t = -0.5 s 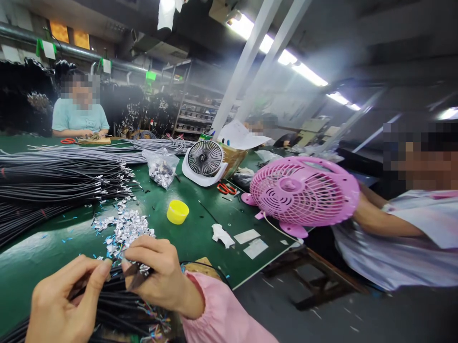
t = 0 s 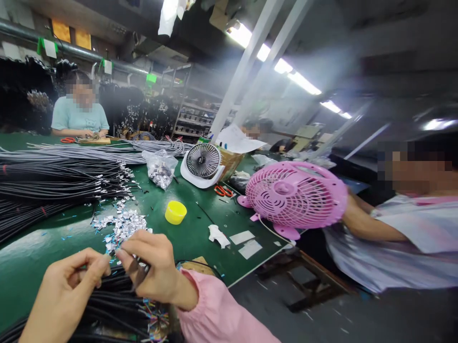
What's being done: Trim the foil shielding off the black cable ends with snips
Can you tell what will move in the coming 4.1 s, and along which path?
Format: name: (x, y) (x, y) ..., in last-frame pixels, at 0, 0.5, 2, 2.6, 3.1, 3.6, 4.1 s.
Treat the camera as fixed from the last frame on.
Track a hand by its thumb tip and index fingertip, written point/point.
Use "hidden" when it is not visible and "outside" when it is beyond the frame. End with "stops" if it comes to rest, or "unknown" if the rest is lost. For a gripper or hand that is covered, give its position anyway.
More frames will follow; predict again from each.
small black snips: (140, 272) (141, 270) (145, 238) (146, 246) (147, 239) (146, 261) (146, 253)
black cable: (92, 269) (96, 268) (95, 264) (95, 262) (104, 265) (99, 262) (100, 259)
left hand: (112, 256)/(105, 284) (114, 257)/(105, 282) (117, 259)/(106, 278) (117, 255)/(106, 271) (121, 259)/(107, 279) (116, 250)/(101, 284) (116, 255)/(103, 274)
right hand: (116, 252)/(127, 274) (120, 252)/(129, 267) (111, 246)/(120, 260) (120, 242)/(121, 253) (119, 250)/(119, 248) (120, 251)/(115, 256) (123, 247)/(129, 266)

